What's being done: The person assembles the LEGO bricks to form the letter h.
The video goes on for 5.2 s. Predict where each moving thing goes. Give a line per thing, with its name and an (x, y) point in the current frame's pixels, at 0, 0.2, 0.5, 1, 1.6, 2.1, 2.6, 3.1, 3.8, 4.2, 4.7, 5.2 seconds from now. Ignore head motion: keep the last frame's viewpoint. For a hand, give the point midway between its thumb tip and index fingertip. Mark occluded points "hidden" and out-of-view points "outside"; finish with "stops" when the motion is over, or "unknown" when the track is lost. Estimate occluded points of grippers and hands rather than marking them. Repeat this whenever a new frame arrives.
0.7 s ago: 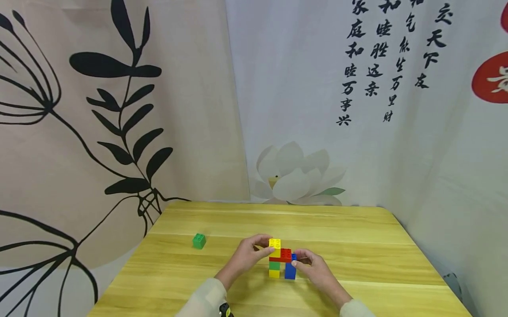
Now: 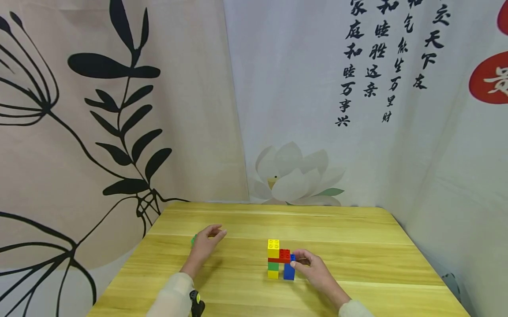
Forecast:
green square LEGO brick: (194, 240) (194, 240) (194, 240) (198, 241) (198, 242) (223, 225) (251, 222) (273, 233) (274, 239) stops
left hand: (220, 228) (209, 228) (195, 230) (190, 239) (191, 241) (216, 223) (244, 219) (266, 230) (269, 235) (270, 236) (270, 235) (268, 242)

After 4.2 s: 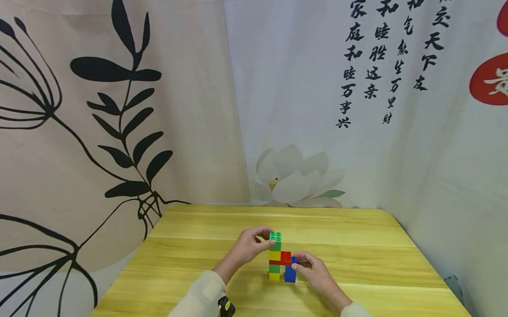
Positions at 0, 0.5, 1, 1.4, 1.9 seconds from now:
left hand: (271, 238) (270, 237) (269, 244) (268, 251) (266, 246)

